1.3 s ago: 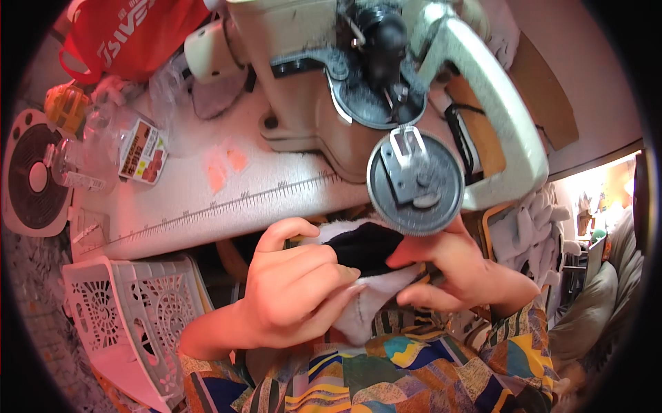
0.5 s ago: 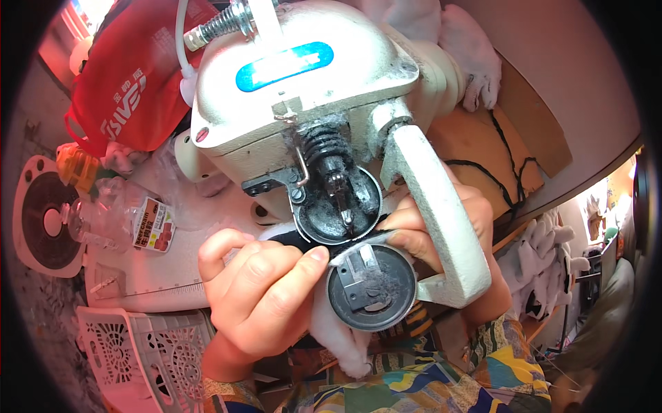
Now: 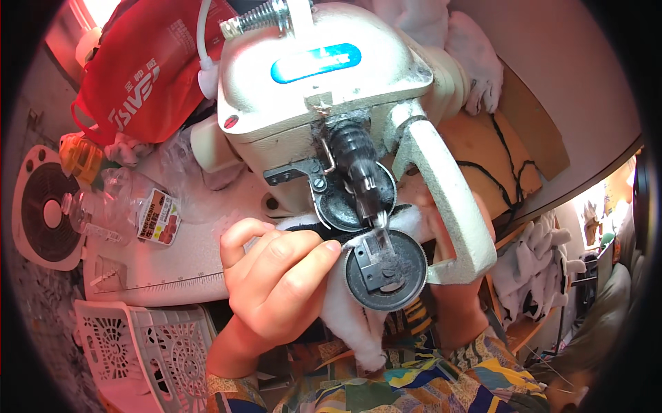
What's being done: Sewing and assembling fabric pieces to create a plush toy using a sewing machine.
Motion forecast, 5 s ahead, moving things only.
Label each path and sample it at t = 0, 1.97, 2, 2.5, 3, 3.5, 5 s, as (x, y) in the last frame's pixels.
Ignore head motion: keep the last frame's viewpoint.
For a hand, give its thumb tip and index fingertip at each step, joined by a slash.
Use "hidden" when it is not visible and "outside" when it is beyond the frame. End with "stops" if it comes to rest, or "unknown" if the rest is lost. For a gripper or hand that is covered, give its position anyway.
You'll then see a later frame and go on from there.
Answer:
white plush glove with black lining: (341, 299) (340, 279) (342, 278) (350, 283) (330, 276) (348, 287) (345, 302)
left hand: (327, 257)/(335, 243) (300, 270)/(292, 267) (303, 271)/(296, 267) (333, 330)/(324, 312) (285, 268)/(271, 271) (321, 264)/(319, 266) (331, 260)/(320, 261)
right hand: (417, 228)/(428, 196) (374, 296)/(383, 262) (375, 293)/(385, 260) (344, 325)/(356, 270) (342, 311)/(343, 288) (347, 311)/(357, 261) (351, 314)/(372, 254)

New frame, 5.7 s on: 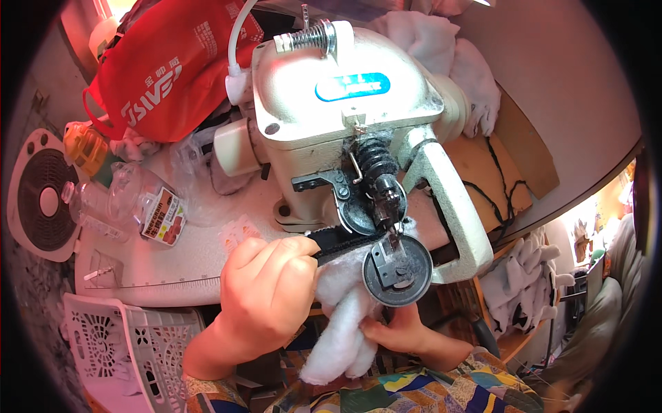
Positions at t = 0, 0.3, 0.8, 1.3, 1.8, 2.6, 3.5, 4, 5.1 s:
white plush glove with black lining: (345, 297) (351, 298) (361, 305) (341, 292) (353, 294) (350, 285) (351, 293) (356, 303) (348, 303)
left hand: (313, 269)/(308, 269) (326, 273)/(324, 261) (339, 293)/(332, 275) (308, 271)/(297, 269) (331, 264)/(332, 258) (317, 265)/(316, 259) (335, 253)/(341, 249) (343, 251)/(336, 255) (334, 255)/(329, 247)
right hand: (354, 325)/(357, 275) (364, 324)/(372, 262) (354, 330)/(351, 275) (361, 328)/(351, 282) (369, 317)/(353, 295) (378, 297)/(383, 242) (421, 262)/(437, 222) (405, 254)/(404, 214) (380, 260)/(383, 247)

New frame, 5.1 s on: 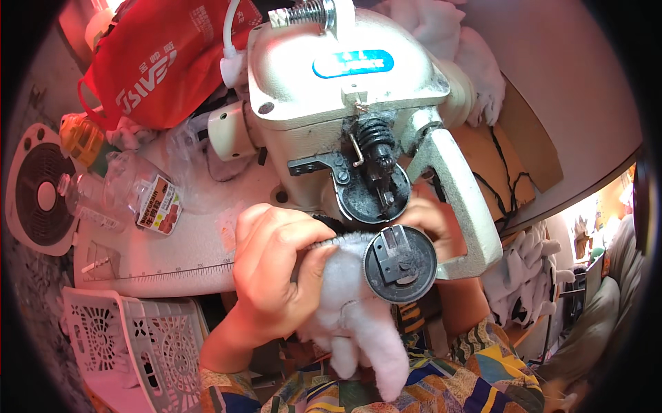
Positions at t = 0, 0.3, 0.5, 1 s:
white plush glove with black lining: (346, 294) (358, 287) (358, 287) (361, 281)
left hand: (332, 243)/(327, 235) (347, 235)/(344, 225) (349, 238)/(344, 226) (353, 240)/(348, 232)
right hand: (381, 249)/(384, 236) (402, 219)/(406, 209) (402, 220)/(405, 209) (415, 217)/(418, 187)

